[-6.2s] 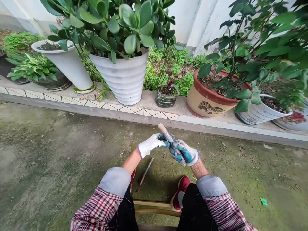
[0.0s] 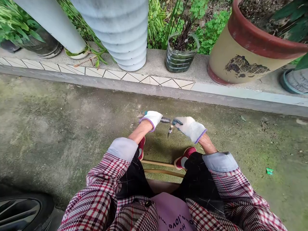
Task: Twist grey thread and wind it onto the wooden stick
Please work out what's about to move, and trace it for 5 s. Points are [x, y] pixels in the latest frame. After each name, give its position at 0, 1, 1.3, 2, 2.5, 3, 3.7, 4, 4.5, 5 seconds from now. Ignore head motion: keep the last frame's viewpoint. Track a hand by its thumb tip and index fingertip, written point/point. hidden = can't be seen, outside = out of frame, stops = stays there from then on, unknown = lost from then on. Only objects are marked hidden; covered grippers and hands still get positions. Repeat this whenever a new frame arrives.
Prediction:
wooden stick wound with grey thread: [164, 120] [165, 119] [169, 125] [163, 110] [170, 124] [166, 111] [171, 115] [173, 116] [170, 107] [170, 104]
thin bare wooden stick: [170, 131] [168, 132] [178, 134] [169, 129] [171, 129] [172, 128] [172, 129] [171, 129] [170, 124] [168, 118]
left hand: [160, 121]/[160, 121] [160, 119]/[161, 120] [164, 126]/[164, 128] [160, 114]/[161, 114] [167, 129]/[166, 128] [164, 116]/[164, 116] unknown
right hand: [175, 124]/[174, 126] [176, 124]/[175, 126] [179, 121]/[178, 123] [175, 124]/[171, 126] [181, 118]/[179, 120] [176, 122]/[172, 124] [176, 120]/[173, 121] [186, 105]/[182, 105] [176, 113]/[173, 110] [173, 118]/[175, 105]

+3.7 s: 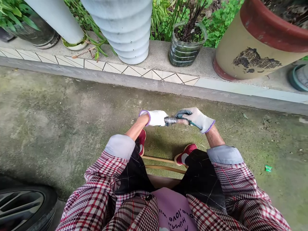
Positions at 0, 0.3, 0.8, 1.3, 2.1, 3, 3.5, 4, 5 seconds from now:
wooden stick wound with grey thread: [174, 111] [176, 113] [174, 103] [173, 100] [177, 104] [178, 104] [183, 99] [189, 98] [186, 112]
thin bare wooden stick: [175, 126] [174, 126] [173, 120] [171, 115] hidden [165, 115] [164, 115] [168, 110] [159, 113]
right hand: [179, 116]/[176, 118] [190, 102]/[186, 101] [179, 109]/[176, 107] [176, 114]/[178, 101] [177, 112]/[177, 109] [181, 112]/[180, 104] [184, 106]/[185, 106] [189, 102]/[186, 105] [191, 114]/[185, 118]

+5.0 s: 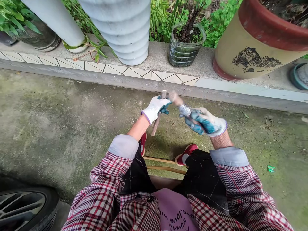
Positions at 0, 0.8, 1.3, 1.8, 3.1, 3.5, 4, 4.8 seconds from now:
wooden stick wound with grey thread: [185, 112] [185, 101] [179, 118] [178, 120] [232, 91] [243, 91] [252, 93] [257, 93]
thin bare wooden stick: [159, 114] [172, 120] [165, 119] [166, 122] [162, 109] [160, 108] [157, 110] [154, 107]
left hand: [173, 100]/[169, 100] [185, 119]/[184, 118] [176, 102]/[173, 104] [183, 112]/[179, 115] [167, 94]/[169, 97] [162, 89]/[167, 94] [165, 92]/[164, 97] [153, 84]/[157, 93]
right hand: [190, 114]/[184, 118] [185, 106]/[186, 109] [182, 121]/[183, 123] [177, 121]/[180, 122] [229, 91]/[223, 92] [240, 91]/[235, 94] [248, 93]/[243, 95] [259, 95]/[250, 94]

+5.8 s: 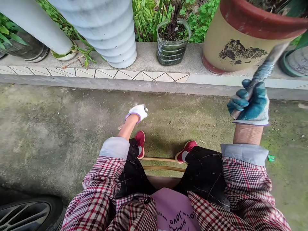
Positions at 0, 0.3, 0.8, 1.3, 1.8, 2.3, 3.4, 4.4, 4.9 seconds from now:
wooden stick wound with grey thread: [260, 78] [204, 88] [266, 79] [265, 83] [253, 81] [237, 77] [175, 124] [176, 112] [177, 103]
thin bare wooden stick: [130, 119] hidden hidden hidden hidden [156, 129] stops
left hand: [147, 114]/[147, 110] [174, 124]/[181, 117] [177, 123]/[176, 121] [164, 127]/[167, 125] [163, 123]/[167, 123] [171, 116]/[175, 116] [154, 114]/[154, 117] [163, 117]/[162, 118] [166, 116]/[168, 115]
right hand: [258, 79]/[247, 83] [209, 96]/[206, 92] [267, 79]/[258, 83] [270, 84]/[261, 86] [254, 79]/[246, 82] [234, 77]/[227, 83] [172, 127]/[176, 125] unknown

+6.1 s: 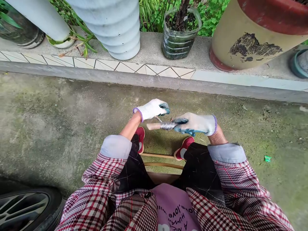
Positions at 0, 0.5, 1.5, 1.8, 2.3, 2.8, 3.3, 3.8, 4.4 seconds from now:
wooden stick wound with grey thread: [168, 126] [170, 124] [172, 122] [180, 101] [172, 123] [179, 104] [183, 101] [175, 119] [186, 96]

